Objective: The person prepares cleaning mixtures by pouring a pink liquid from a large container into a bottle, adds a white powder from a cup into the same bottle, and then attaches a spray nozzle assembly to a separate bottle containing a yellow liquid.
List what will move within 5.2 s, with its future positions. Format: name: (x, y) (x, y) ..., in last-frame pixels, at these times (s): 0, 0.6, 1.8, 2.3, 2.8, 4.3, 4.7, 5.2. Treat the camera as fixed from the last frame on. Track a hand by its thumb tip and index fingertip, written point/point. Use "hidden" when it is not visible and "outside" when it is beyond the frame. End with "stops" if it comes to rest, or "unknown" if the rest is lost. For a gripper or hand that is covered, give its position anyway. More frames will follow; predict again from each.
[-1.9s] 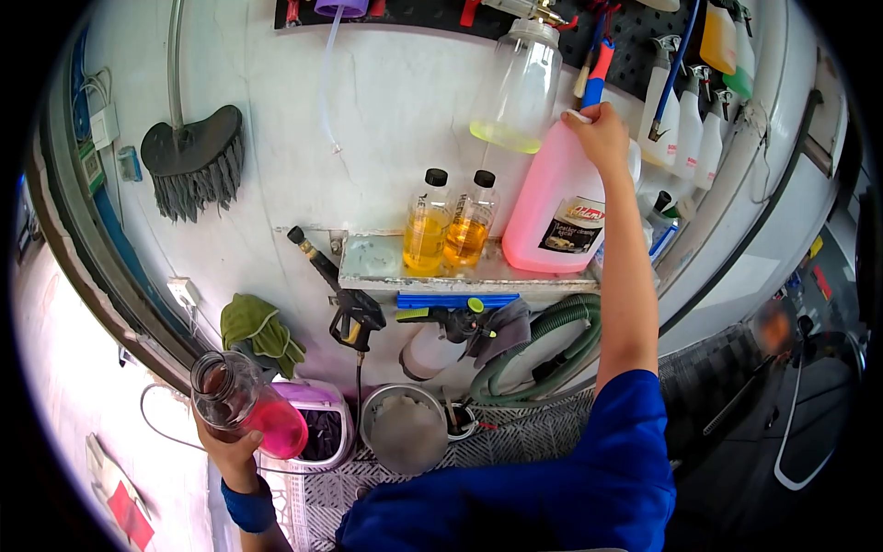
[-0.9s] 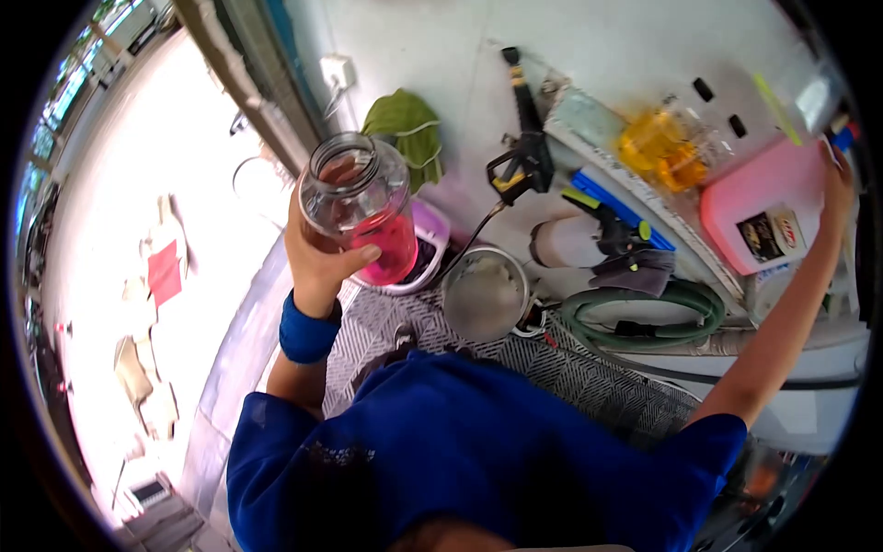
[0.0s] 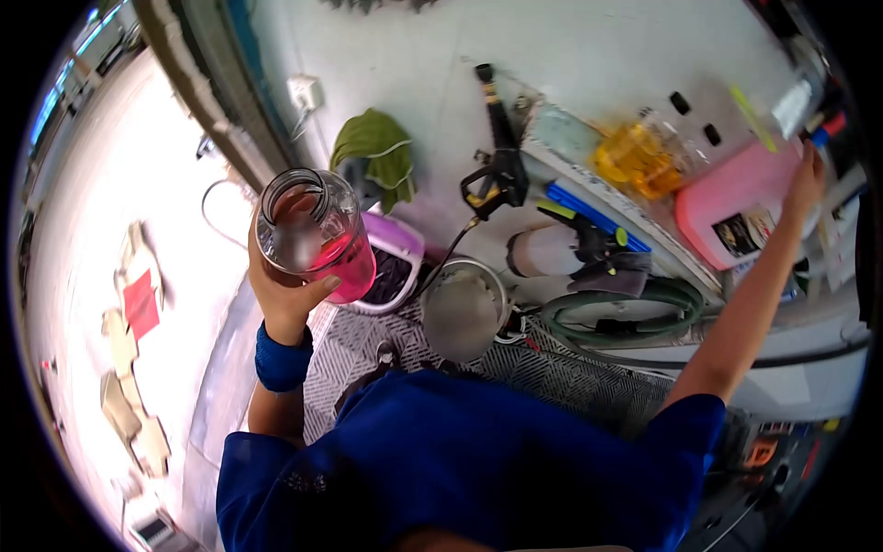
clear wide-mouth bottle with pink liquid: (317, 237) (592, 98) stops
clear plastic measuring cup: (781, 281) (781, 281) (781, 281) (782, 279) (800, 302) (565, 328) (538, 324) (523, 314)
bunch of tape rolls: hidden hidden (808, 288) (804, 281) (828, 328) (776, 302) stops
left hand: (339, 276)/(275, 189) (622, 122)/(583, 36) (506, 233)/(503, 208) (561, 299)/(563, 277) (596, 324)/(602, 304) (579, 379)/(572, 315) (558, 373)/(540, 309) (552, 360)/(518, 298)
right hand: (805, 144)/(808, 142) (784, 143)/(807, 147) (795, 295)/(802, 300) (787, 283)/(799, 288) (810, 321)/(821, 322) (764, 301)/(767, 304) (760, 302)/(776, 304) (764, 295)/(767, 301)

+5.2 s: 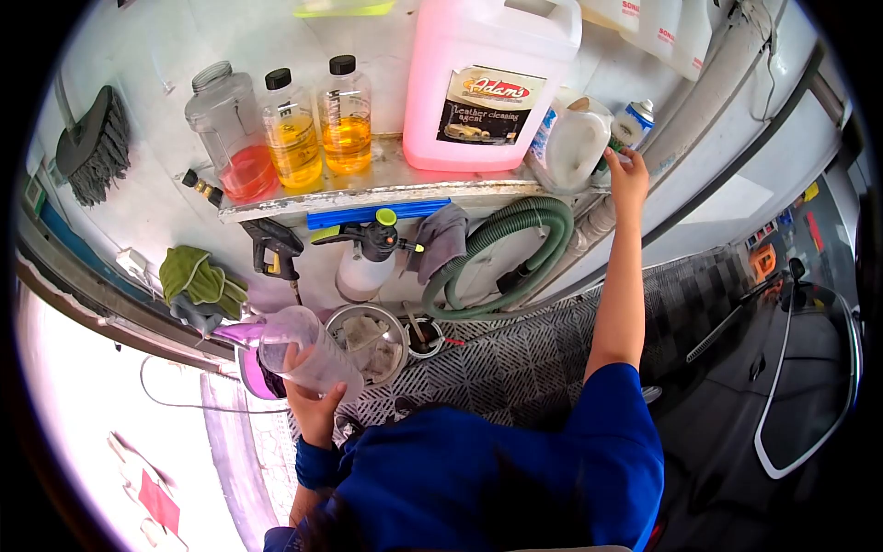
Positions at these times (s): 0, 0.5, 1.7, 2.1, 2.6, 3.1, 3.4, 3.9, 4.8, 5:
clear plastic measuring cup: (310, 355) (316, 349) (248, 419) (228, 421) (233, 412) (251, 403) stops
gray and orange faucet hose: hidden hidden (208, 334) (208, 334) (208, 334) (208, 334) (226, 336) (229, 345) stops
left hand: (345, 385)/(292, 345) (349, 384)/(296, 339) (268, 420)/(238, 424) (242, 432)/(215, 433) (244, 423)/(221, 419) (260, 415)/(239, 409) stops
right hand: (605, 149)/(620, 151) (598, 153)/(630, 144) (284, 359)/(281, 352) (171, 313)/(167, 289) (183, 308)/(172, 288) (234, 360)/(240, 346) (241, 350)/(245, 344) (249, 359)/(253, 360) (180, 304)/(172, 296) (182, 311)/(171, 299)

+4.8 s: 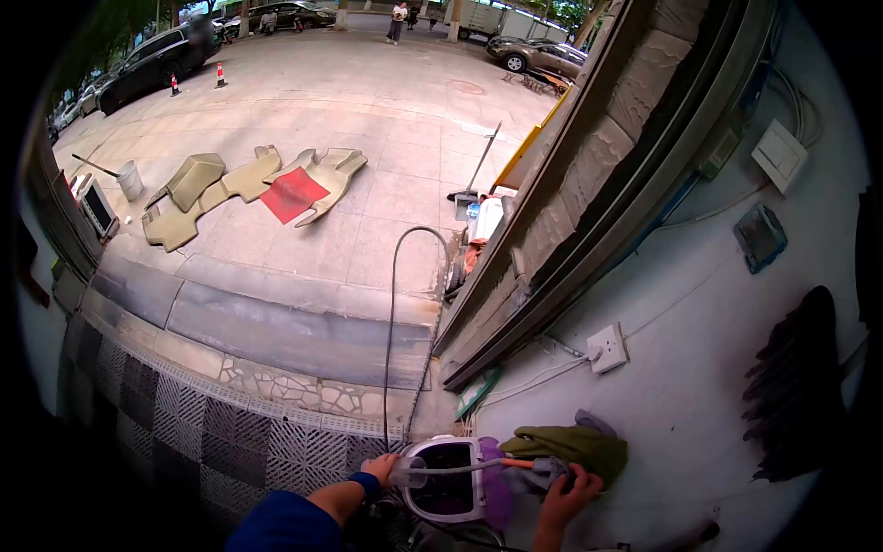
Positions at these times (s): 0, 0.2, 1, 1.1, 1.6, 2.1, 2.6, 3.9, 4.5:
clear plastic measuring cup: (408, 472) (410, 473) (406, 468) (406, 468) (406, 467) (412, 465) (415, 464) (416, 464) (390, 458)
left hand: (396, 483)/(400, 457) (397, 485)/(401, 458) (391, 474)/(398, 452) (391, 476)/(399, 452) (396, 474)/(401, 451) (398, 470)/(404, 449) (402, 469)/(410, 448) (401, 469)/(409, 446) (383, 465)/(384, 442)
right hand: (564, 478)/(577, 468) (553, 477)/(571, 463) (556, 476)/(562, 458) (557, 475)/(562, 457) (555, 477)/(563, 463) (552, 479)/(564, 460) (558, 490)/(566, 457) (543, 481)/(553, 469) (458, 472)/(462, 464)

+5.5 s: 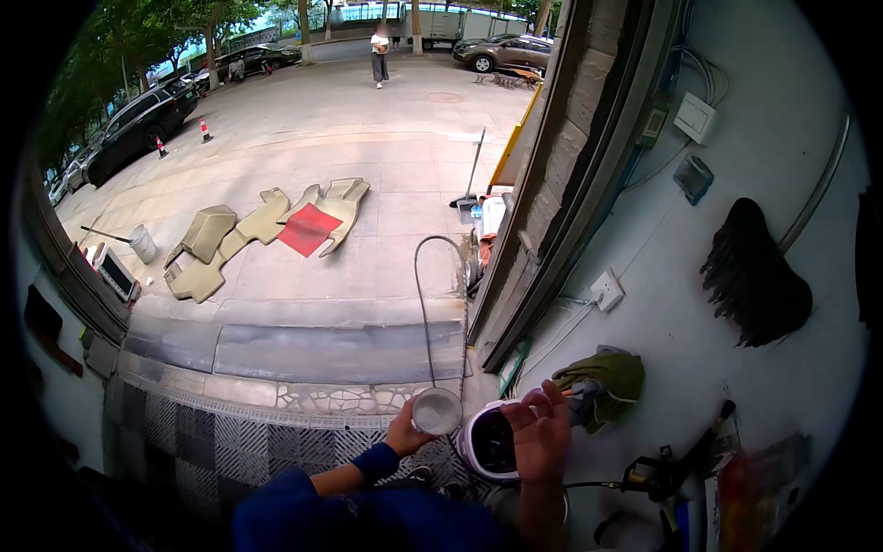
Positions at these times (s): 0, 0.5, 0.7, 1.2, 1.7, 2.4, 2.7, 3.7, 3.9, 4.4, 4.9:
clear plastic measuring cup: (436, 413) (429, 420) (421, 423) (457, 444) (573, 486) (753, 476) (776, 484) (789, 469) (790, 468) (795, 469) (798, 468)
left hand: (442, 434)/(425, 396) (434, 441)/(418, 400) (430, 447)/(414, 405) (466, 475)/(454, 427) (564, 522)/(581, 468) (731, 514)/(757, 447) (760, 513)/(788, 450) (787, 489)/(813, 421) (791, 485)/(815, 422) (796, 484)/(819, 427) unknown
right hand: (544, 421)/(544, 388) outside/(421, 522) outside outside unknown

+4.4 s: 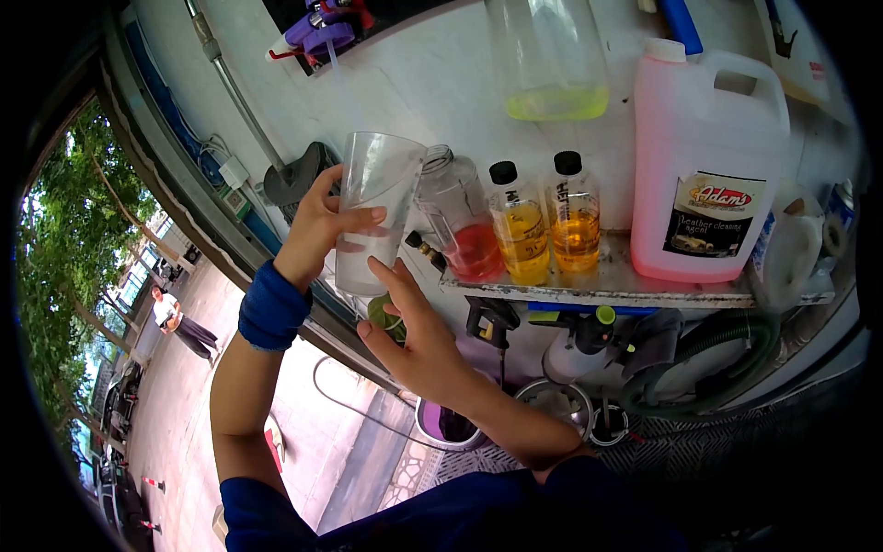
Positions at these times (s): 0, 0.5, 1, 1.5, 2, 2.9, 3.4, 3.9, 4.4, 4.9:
clear plastic measuring cup: (377, 211) (370, 210) (366, 203) (364, 202) (360, 200) (358, 193) (357, 190) (354, 188) stops
left hand: (378, 214)/(358, 169) (372, 209)/(355, 167) (369, 204)/(354, 167) (369, 206)/(351, 167) (367, 202)/(364, 170) (364, 189)/(360, 168) (366, 185)/(357, 163) (365, 179)/(357, 163) (365, 177)/(355, 153) (364, 172)/(353, 149)
right hand: (364, 329)/(381, 262) (353, 333)/(361, 269) (347, 332)/(348, 273) (338, 335)/(335, 281) (331, 337)/(325, 282) (324, 336)/(316, 280) (319, 335)/(311, 279) (313, 334)/(305, 278) (309, 330)/(301, 277) (303, 329)/(294, 277)

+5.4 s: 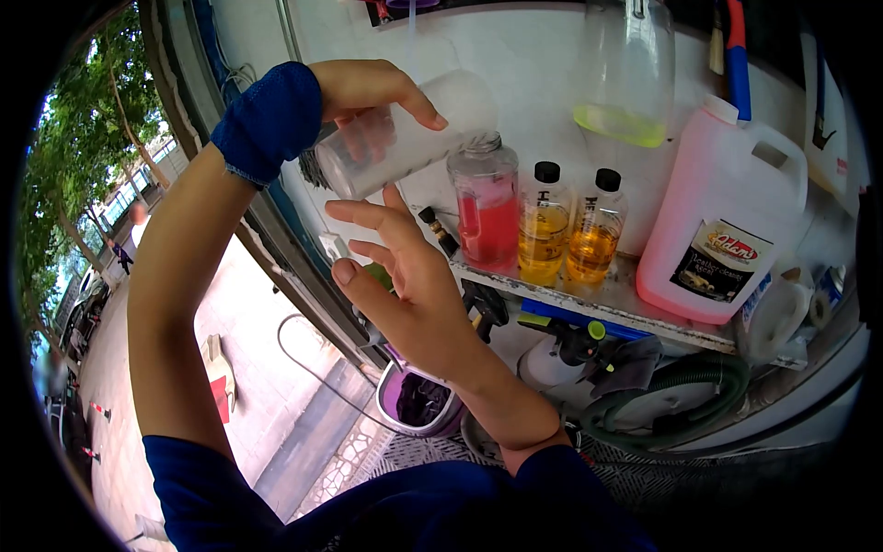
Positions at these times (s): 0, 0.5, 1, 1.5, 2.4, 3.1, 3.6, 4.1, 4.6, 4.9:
clear plastic measuring cup: (407, 135) (401, 129) (396, 131) (313, 258) (290, 430) (343, 409) (374, 411) (387, 407) stops
gray and orange faucet hose: hidden hidden hidden (388, 349) (388, 349) (388, 349) (388, 349) (415, 358) (409, 364) (404, 365)
left hand: (440, 126)/(416, 123) (449, 115)/(424, 112) (442, 119)/(411, 109) (307, 297)/(301, 216) (302, 444)/(278, 430) (350, 424)/(335, 408) (379, 424)/(362, 409) (388, 420)/(377, 405) stops
right hand: (338, 271)/(335, 210) (332, 263)/(332, 203) (327, 265)/(323, 213) (362, 364)/(358, 345) (367, 296)/(374, 281) (373, 306)/(370, 289) (391, 381)/(396, 377) (402, 370)/(409, 367) (404, 383)/(408, 386) (397, 387)/(402, 388)

